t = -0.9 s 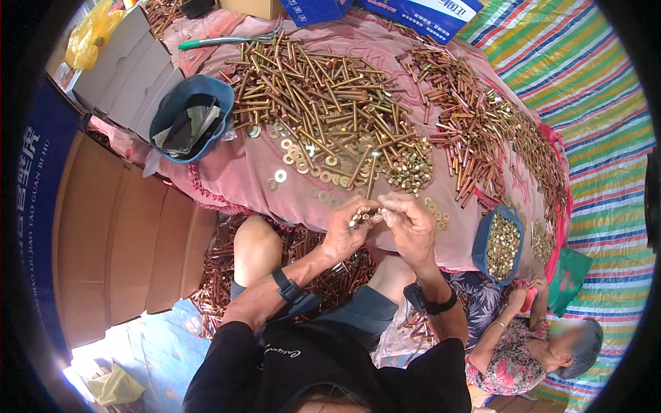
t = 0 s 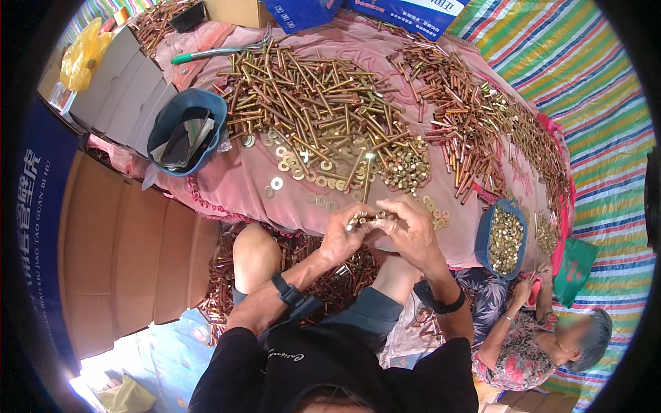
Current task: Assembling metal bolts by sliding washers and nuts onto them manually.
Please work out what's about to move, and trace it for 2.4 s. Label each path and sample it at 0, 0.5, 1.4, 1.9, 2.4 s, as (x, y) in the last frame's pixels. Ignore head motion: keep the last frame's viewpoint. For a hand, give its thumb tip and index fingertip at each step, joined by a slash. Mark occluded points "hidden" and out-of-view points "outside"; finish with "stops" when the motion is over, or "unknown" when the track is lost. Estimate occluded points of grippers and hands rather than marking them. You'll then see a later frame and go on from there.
bunch of brass-colored bolts: (362, 220) (360, 221) (319, 205) stops
left hand: (374, 222)/(374, 214) (370, 222)/(374, 217) (325, 180)/(328, 186) (321, 180)/(325, 194) (320, 181)/(323, 188)
right hand: (375, 220)/(387, 210) (373, 224)/(386, 215) (383, 204)/(385, 195) (382, 185)/(372, 175) (361, 171)/(357, 165)

